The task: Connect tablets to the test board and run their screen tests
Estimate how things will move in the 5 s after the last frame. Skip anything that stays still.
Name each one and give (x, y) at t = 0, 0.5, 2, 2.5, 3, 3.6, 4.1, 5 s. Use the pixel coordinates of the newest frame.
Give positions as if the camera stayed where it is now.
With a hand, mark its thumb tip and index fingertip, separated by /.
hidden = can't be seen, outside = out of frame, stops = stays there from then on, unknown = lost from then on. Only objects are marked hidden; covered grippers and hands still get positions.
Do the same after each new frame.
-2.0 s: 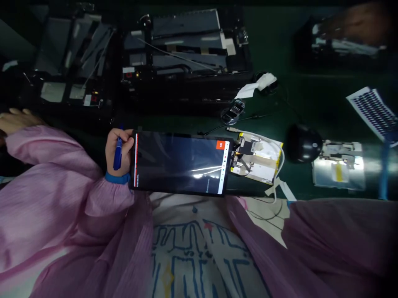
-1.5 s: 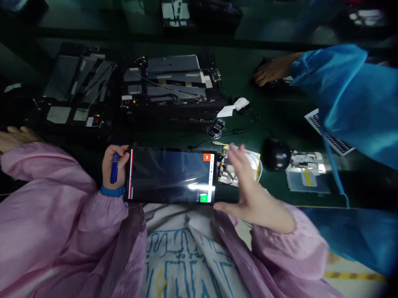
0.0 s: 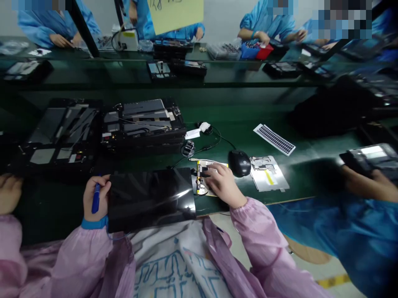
black tablet with open back: (151, 199) (151, 199) hidden hidden (150, 208) (151, 201) (150, 196) (155, 193)
blue marker pen: (96, 197) (96, 196) hidden hidden hidden (98, 245) (128, 227) (154, 207)
right hand: (207, 178)/(201, 172) (205, 178)/(198, 176) (207, 172)/(209, 166) (209, 183)/(204, 174) (199, 196)/(188, 194) (182, 195)/(176, 182) (176, 212)/(170, 212) (186, 189)/(183, 188)

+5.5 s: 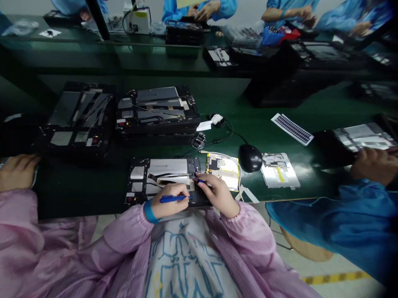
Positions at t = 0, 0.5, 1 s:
blue marker pen: (172, 199) (166, 193) (116, 192)
left hand: (185, 198)/(187, 200) (184, 192)/(180, 192) (139, 179)/(139, 180)
right hand: (199, 182)/(195, 181) (193, 191)/(188, 188) (192, 185)/(197, 169)

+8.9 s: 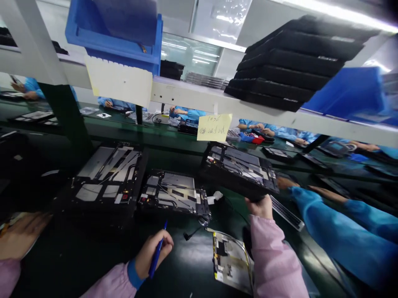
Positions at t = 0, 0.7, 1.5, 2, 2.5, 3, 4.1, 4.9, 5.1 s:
blue marker pen: (158, 250) (185, 232) (176, 230) (175, 230) (160, 237) (145, 243) (136, 270) outside outside
stack of black tablets: (239, 172) (252, 187) (183, 183) (183, 177) stops
black tablet with open back: (241, 161) (255, 173) (186, 167) (188, 160) (201, 272) (173, 281) (173, 274) (173, 263) (173, 276)
left hand: (171, 243)/(170, 245) (188, 232)/(191, 230) (180, 231)/(182, 226) (183, 227)/(182, 223) unknown
right hand: (252, 181)/(251, 175) (268, 206)/(264, 197) (221, 174)/(216, 178) (219, 166)/(221, 163) (259, 278)/(250, 249) outside/(215, 262) (204, 278)/(203, 281) (234, 292)/(211, 270) (230, 288)/(214, 274)

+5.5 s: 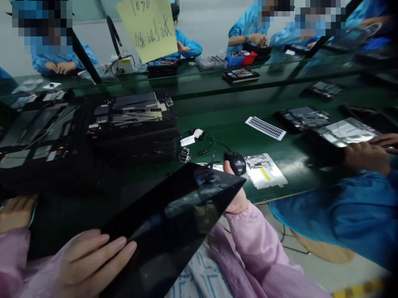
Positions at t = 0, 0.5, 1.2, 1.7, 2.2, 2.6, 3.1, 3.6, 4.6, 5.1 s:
blue marker pen: (82, 248) (111, 216) (192, 181) (199, 170) (195, 172) (195, 173) (195, 173) (196, 173) (207, 183) (197, 178)
black tablet with open back: (171, 228) (156, 200) (165, 210) stops
left hand: (94, 259)/(104, 244) (120, 208)/(107, 210) (196, 184)/(194, 182) (208, 170)/(201, 168) (193, 172)/(196, 172) (192, 174)/(196, 174) (192, 174)/(197, 174) (192, 174)/(197, 176) (215, 184)/(208, 181) (198, 178)/(199, 179)
right hand: (225, 161)/(198, 177) (191, 188)/(183, 189) (202, 177)/(197, 174) (207, 182)/(201, 176) (207, 184)/(203, 177) (206, 185)/(203, 177) (205, 186)/(201, 179) (204, 186)/(200, 179) (219, 179)/(215, 183) (208, 188)/(203, 180)

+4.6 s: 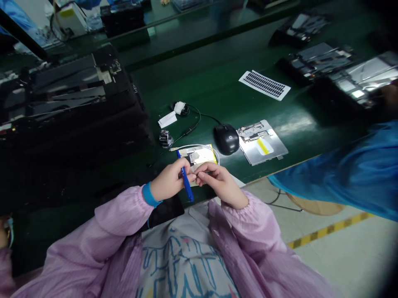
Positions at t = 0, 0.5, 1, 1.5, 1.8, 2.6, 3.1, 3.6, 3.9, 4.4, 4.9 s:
blue marker pen: (185, 177) (176, 170) (177, 169) (178, 169) (177, 170) (176, 170) (177, 169) (95, 208) (86, 223) (91, 215) (91, 216)
black tablet with open back: (148, 211) (148, 211) (148, 211) (148, 211) (148, 211) (148, 211) (148, 211) (148, 211) (143, 204) (146, 205) (147, 205)
left hand: (194, 177)/(186, 176) (178, 170)/(177, 172) (177, 170)/(177, 170) (176, 171)/(178, 171) (176, 170)/(177, 171) (178, 169)/(176, 171) (179, 169)/(178, 170) (113, 193)/(104, 201) (96, 211)/(90, 221) (98, 207)/(94, 211) (100, 209)/(96, 210)
right hand: (197, 173)/(195, 176) (190, 178)/(185, 170) (190, 179)/(186, 170) (190, 179)/(185, 170) (191, 178)/(186, 169) (189, 178)/(186, 170) (186, 180)/(185, 169) (184, 176)/(187, 166) (183, 169)/(189, 157) (161, 207)/(159, 193) (154, 237)/(143, 215)

